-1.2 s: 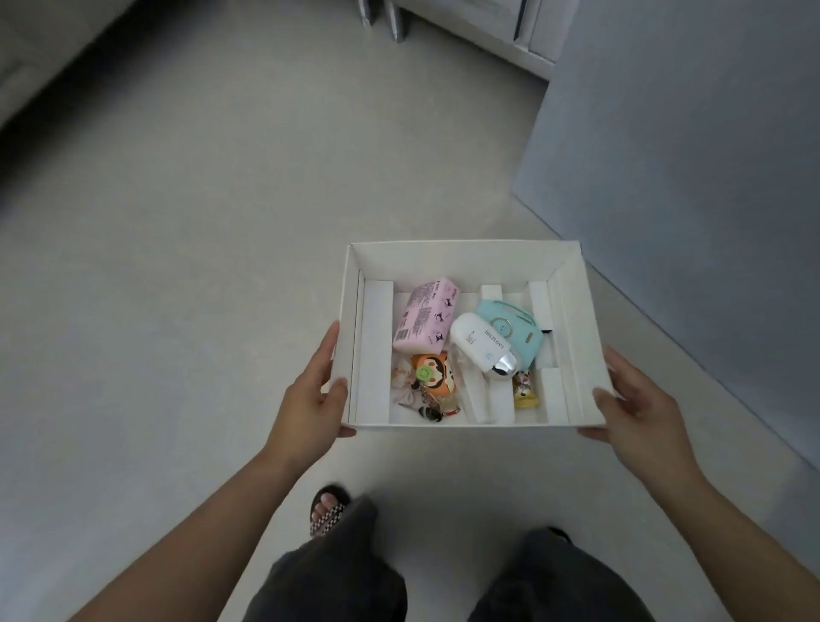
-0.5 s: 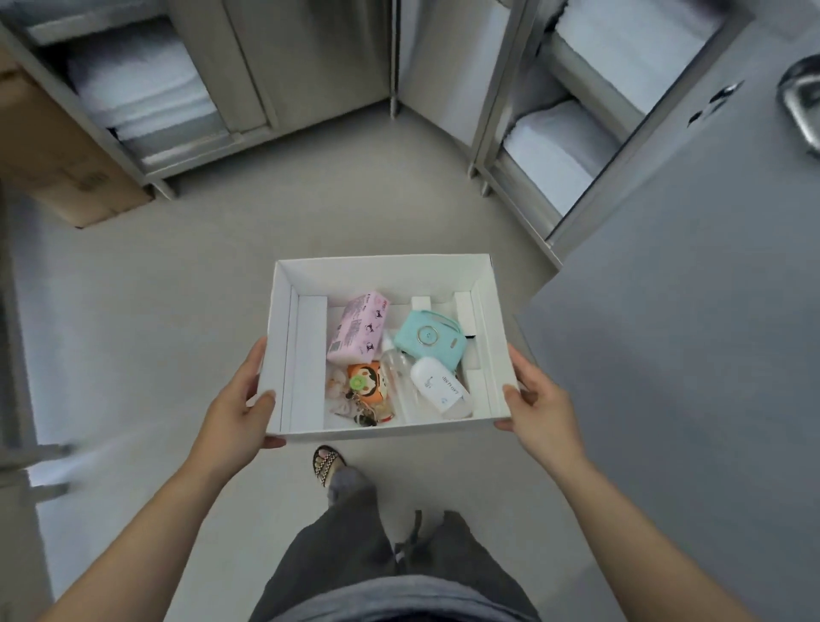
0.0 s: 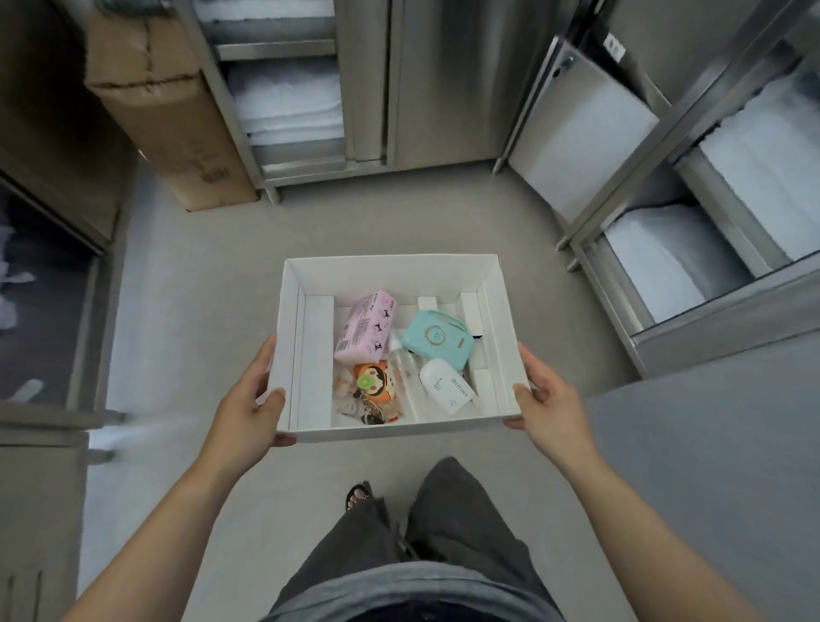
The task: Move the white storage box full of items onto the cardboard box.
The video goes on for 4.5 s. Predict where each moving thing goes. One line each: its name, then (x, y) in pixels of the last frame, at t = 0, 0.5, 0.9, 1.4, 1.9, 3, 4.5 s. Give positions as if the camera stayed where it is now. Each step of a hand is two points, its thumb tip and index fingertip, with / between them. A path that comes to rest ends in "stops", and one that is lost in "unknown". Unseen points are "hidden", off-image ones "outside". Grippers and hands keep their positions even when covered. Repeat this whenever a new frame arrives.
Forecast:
white storage box with items: (397, 348) (302, 196) (178, 119) (15, 35) outside outside outside
left hand: (284, 386)/(284, 328) (215, 247)/(194, 190) (102, 181)/(58, 144) outside outside outside outside
right hand: (516, 385)/(512, 339) (404, 209)/(386, 169) (283, 114)/(251, 71) (132, 28)/outside outside outside outside

